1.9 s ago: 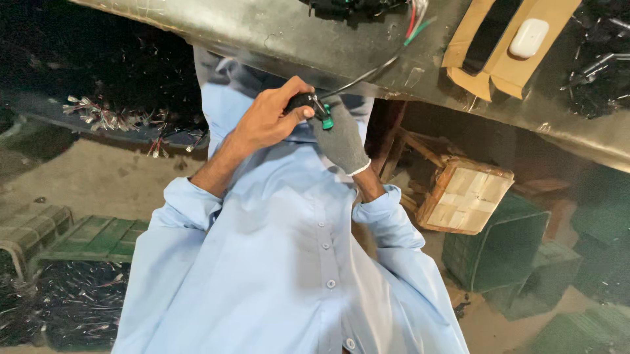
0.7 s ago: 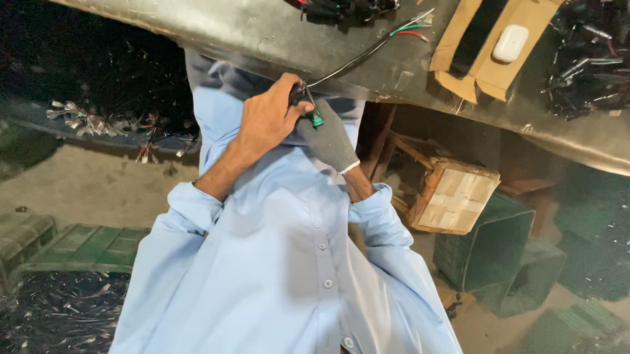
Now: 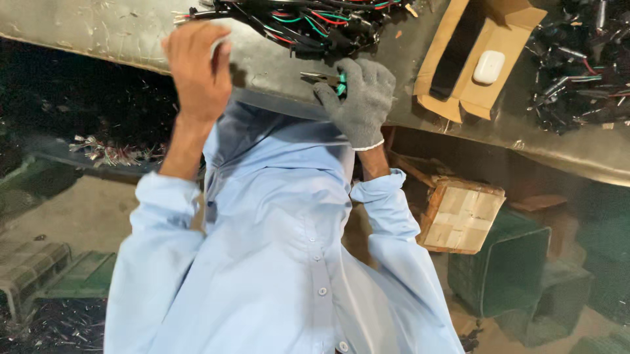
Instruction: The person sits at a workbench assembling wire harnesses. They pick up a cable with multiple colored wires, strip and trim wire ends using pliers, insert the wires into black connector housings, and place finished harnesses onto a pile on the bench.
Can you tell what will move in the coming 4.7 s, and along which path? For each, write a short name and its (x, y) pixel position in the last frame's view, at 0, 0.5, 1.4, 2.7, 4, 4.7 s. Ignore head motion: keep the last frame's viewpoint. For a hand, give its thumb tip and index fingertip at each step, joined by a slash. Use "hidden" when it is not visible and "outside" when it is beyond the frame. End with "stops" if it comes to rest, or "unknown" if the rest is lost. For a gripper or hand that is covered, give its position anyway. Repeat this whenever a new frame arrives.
green-handled pliers: (340, 84) (345, 86) (345, 86) (345, 86) (315, 147) (314, 148)
black wire harness: hidden outside (294, 127) (370, 109) (342, 97) (335, 96)
left hand: (241, 28)/(232, 14) outside (285, 116)/(270, 110) (309, 146)/(314, 133) (295, 143)/(288, 121) (299, 143)/(287, 124)
right hand: (318, 87)/(340, 68) (361, 81)/(401, 58) (309, 144)/(305, 132) (315, 144)/(319, 137) (299, 146)/(309, 144) (300, 151)/(309, 141)

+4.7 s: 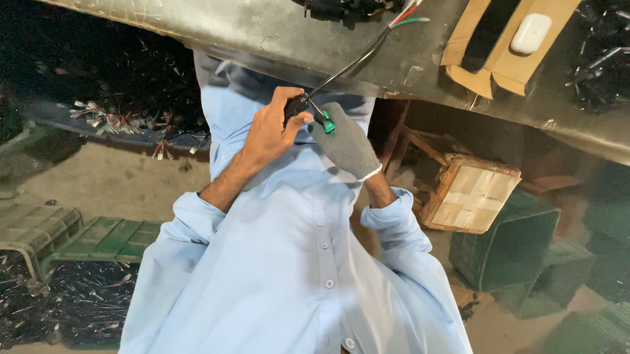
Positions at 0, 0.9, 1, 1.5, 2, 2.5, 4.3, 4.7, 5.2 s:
green-handled pliers: (326, 122) (317, 117) (319, 118) (328, 121) (333, 122) (324, 116) (364, 47) stops
black wire harness: (352, 63) (352, 57) (350, 60) (359, 73) (360, 79) (342, 59) hidden hidden hidden
black wire harness: hidden hidden hidden hidden hidden hidden hidden (283, 63) (406, 76)
left hand: (310, 116)/(298, 94) (308, 107)/(297, 78) (308, 109)/(297, 80) (317, 117)/(305, 89) (311, 120)/(305, 109) (297, 112)/(284, 91) unknown
right hand: (311, 125)/(321, 113) (302, 121)/(315, 118) (305, 119)/(316, 112) (312, 124)/(321, 110) (317, 120)/(323, 105) (310, 120)/(321, 101) (520, 14)/outside (396, 84)/(398, 62) (378, 91)/(362, 88)

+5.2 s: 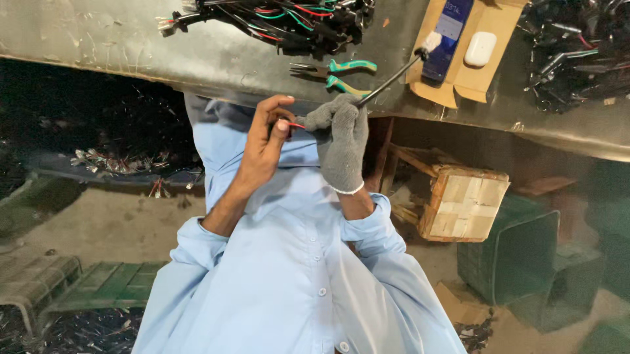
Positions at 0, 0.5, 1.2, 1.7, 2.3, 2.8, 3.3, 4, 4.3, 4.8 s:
green-handled pliers: (333, 75) (333, 75) (333, 75) (333, 75) (333, 75) (333, 75) (333, 75) (301, 136) (305, 141) (303, 145)
black wire harness: (372, 94) (300, 138) (265, 94) (353, 123) (362, 106) (349, 103) (327, 79) (335, 108) (332, 110) (319, 88)
left hand: (292, 129)/(296, 109) (269, 132)/(261, 118) (215, 104)/(207, 75) (289, 142)/(289, 122) (294, 141)/(299, 131) (305, 143)/(306, 131) (284, 118)/(288, 110) (285, 144)/(282, 133) (284, 141)/(284, 132) (287, 137)/(275, 119)
right hand: (347, 110)/(334, 109) (315, 148)/(314, 139) (309, 124)/(307, 122) (303, 132)/(301, 123) (298, 146)/(305, 134) (307, 138)/(310, 131) (308, 117)/(323, 97) (300, 142)/(293, 124) (294, 142)/(296, 131) (292, 153)/(303, 146)

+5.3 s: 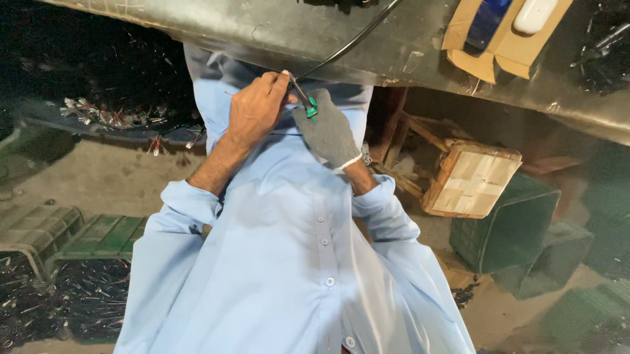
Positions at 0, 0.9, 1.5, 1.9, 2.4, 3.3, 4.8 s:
green-handled pliers: (309, 105) (311, 106) (351, 32) (357, 33) stops
black wire harness: (343, 50) (331, 41) hidden hidden hidden hidden hidden
black wire harness: hidden hidden hidden outside (309, 99) (390, 71) (377, 63)
left hand: (296, 98)/(287, 71) (282, 99)/(267, 84) (208, 19)/outside outside (292, 77)/(274, 61) (308, 111)/(310, 96) (288, 85)/(303, 74)
right hand: (297, 114)/(310, 102) (296, 110)/(308, 94) (330, 42)/(358, 21) (381, 39)/(426, 14) (329, 110)/(327, 99) (339, 94)/(334, 90) (333, 110)/(335, 115)

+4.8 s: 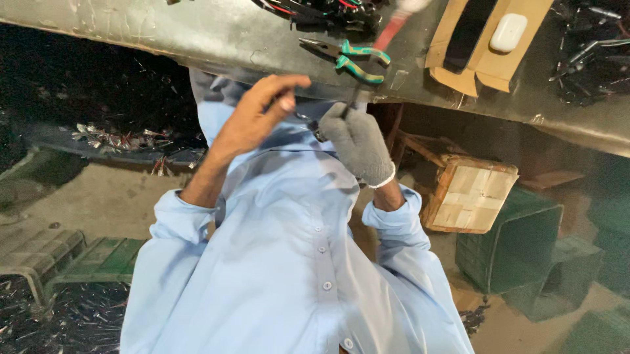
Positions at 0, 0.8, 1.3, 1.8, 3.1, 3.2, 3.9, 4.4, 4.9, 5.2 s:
green-handled pliers: (345, 56) (345, 56) (345, 56) (345, 56) (333, 119) (328, 123) (317, 132) (314, 135) (307, 126) (321, 132)
black wire harness: (362, 81) (369, 94) (381, 97) (360, 82) (347, 80) (345, 81) (336, 74) (340, 78) (345, 71) (346, 93)
left hand: (280, 102)/(295, 92) (304, 135)/(306, 108) (303, 134)/(300, 113) (307, 127)/(306, 112) (297, 129)/(290, 112) (297, 130)/(291, 113) (298, 125)/(287, 106) (302, 124)/(295, 101) (302, 119)/(291, 97) (300, 123)/(300, 117)
right hand: (323, 125)/(326, 130) (320, 116)/(320, 108) (309, 128)/(316, 113) (310, 119)/(315, 109) (311, 108)/(308, 105) (308, 114)/(308, 109) (305, 138)/(312, 127) (301, 141)/(311, 140) (288, 129)/(298, 118) (298, 133)/(306, 119)

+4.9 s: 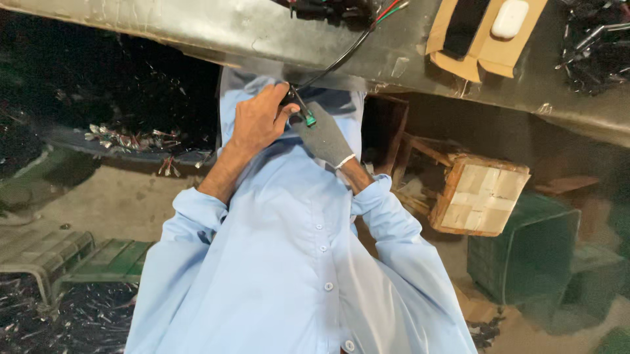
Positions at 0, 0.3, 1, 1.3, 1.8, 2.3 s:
green-handled pliers: (308, 117) (322, 123) (330, 36) stops
black wire harness: (344, 56) (344, 77) (86, 84) hidden hidden hidden
left hand: (302, 106)/(290, 84) (298, 107)/(299, 103) (201, 89)/(154, 75) (185, 94)/(126, 77) (199, 63)/(142, 36) (198, 74)/(150, 47)
right hand: (287, 117)/(297, 106) (297, 120)/(305, 106) (335, 45)/(344, 14) outside outside outside

